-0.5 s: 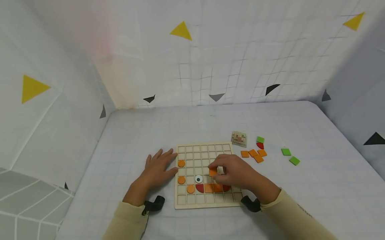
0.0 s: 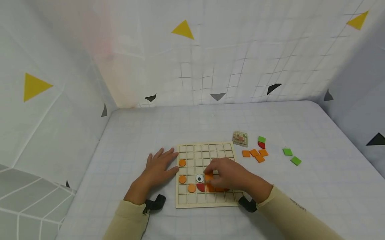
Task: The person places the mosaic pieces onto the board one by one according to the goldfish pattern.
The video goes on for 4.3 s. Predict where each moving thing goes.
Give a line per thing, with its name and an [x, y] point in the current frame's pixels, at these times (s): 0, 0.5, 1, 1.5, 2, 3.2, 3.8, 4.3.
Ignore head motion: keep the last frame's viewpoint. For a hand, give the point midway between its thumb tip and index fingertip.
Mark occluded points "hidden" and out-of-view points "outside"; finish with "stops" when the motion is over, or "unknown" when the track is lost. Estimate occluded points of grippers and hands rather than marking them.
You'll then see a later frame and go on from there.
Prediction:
right hand: [210, 178] [210, 179] [213, 174] [235, 164] [260, 156] [264, 161] [265, 160] [259, 158]

